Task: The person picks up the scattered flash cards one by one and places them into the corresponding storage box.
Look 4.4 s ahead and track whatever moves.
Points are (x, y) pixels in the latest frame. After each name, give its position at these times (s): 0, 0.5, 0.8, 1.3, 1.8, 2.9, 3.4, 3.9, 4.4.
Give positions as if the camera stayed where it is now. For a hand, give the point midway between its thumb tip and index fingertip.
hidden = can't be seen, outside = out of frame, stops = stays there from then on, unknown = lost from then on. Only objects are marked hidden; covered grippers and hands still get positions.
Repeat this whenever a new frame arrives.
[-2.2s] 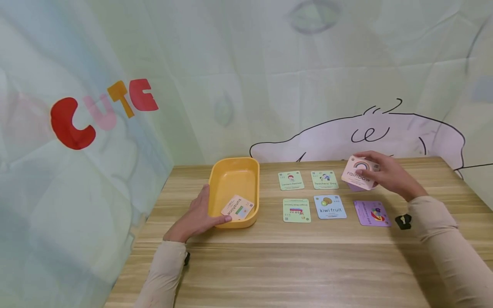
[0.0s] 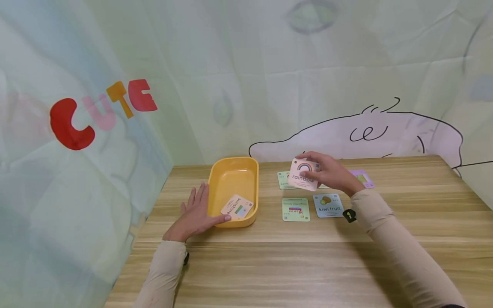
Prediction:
pink rainbow flash card: (304, 174) (292, 176) (284, 176) (275, 178) (268, 181) (254, 187) (251, 184) (245, 183) (238, 198)
right hand: (288, 167) (277, 169) (270, 170) (262, 172) (254, 175) (242, 180) (239, 178) (233, 177) (234, 174)

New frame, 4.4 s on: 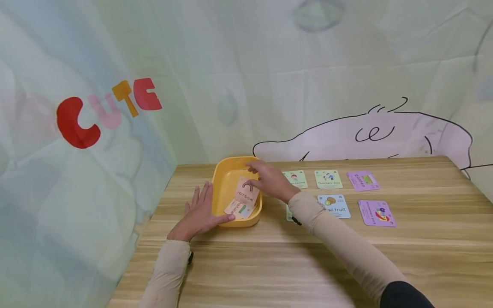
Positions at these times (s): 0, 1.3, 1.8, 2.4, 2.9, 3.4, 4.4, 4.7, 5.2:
right hand: (238, 174) (273, 167) (289, 171) (319, 178) (341, 186) (351, 190) (358, 205) stops

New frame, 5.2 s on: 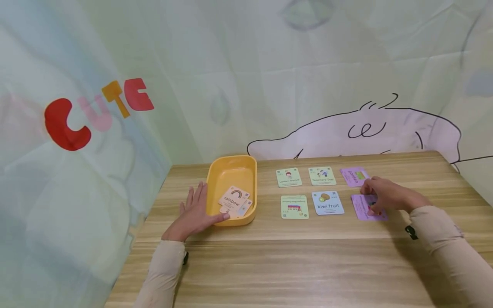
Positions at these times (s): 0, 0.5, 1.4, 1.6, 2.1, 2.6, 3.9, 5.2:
purple flash card with multicolored picture: (369, 207) (370, 207) (371, 203) (371, 203) (368, 201) (364, 194) (339, 185) (321, 180)
right hand: (354, 203) (354, 203) (352, 197) (352, 196) (350, 193) (346, 187) (324, 178) (306, 172)

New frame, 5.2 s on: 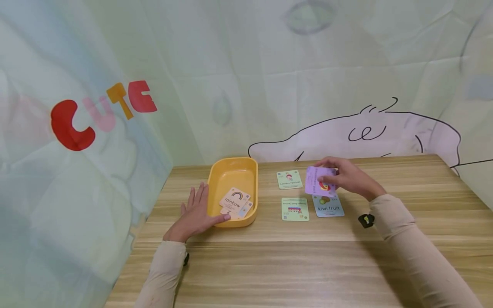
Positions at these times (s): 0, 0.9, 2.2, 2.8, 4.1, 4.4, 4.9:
purple flash card with multicolored picture: (321, 181) (304, 181) (282, 180) (266, 181) (245, 185) stops
right hand: (306, 174) (289, 173) (268, 173) (253, 175) (233, 178) stops

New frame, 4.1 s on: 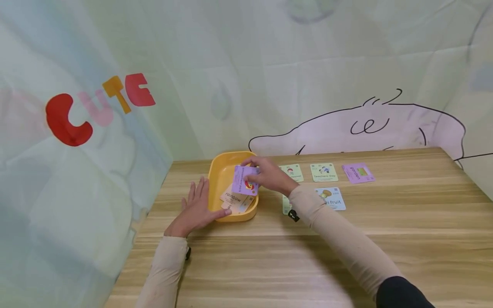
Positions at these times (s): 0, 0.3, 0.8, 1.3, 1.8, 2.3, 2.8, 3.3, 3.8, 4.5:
purple flash card with multicolored picture: (246, 181) (244, 182) (244, 182) (241, 195) stops
right hand: (234, 174) (233, 175) (233, 175) (241, 174) (258, 174) (290, 171) (318, 166) (332, 162) (340, 161) (344, 166)

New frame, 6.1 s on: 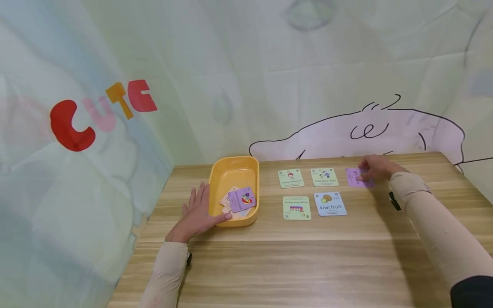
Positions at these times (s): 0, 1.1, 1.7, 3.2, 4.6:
purple garden flash card: (360, 177) (361, 177) (362, 175) (360, 174) (348, 173)
right hand: (349, 173) (348, 171) (348, 169) (348, 165) (336, 165)

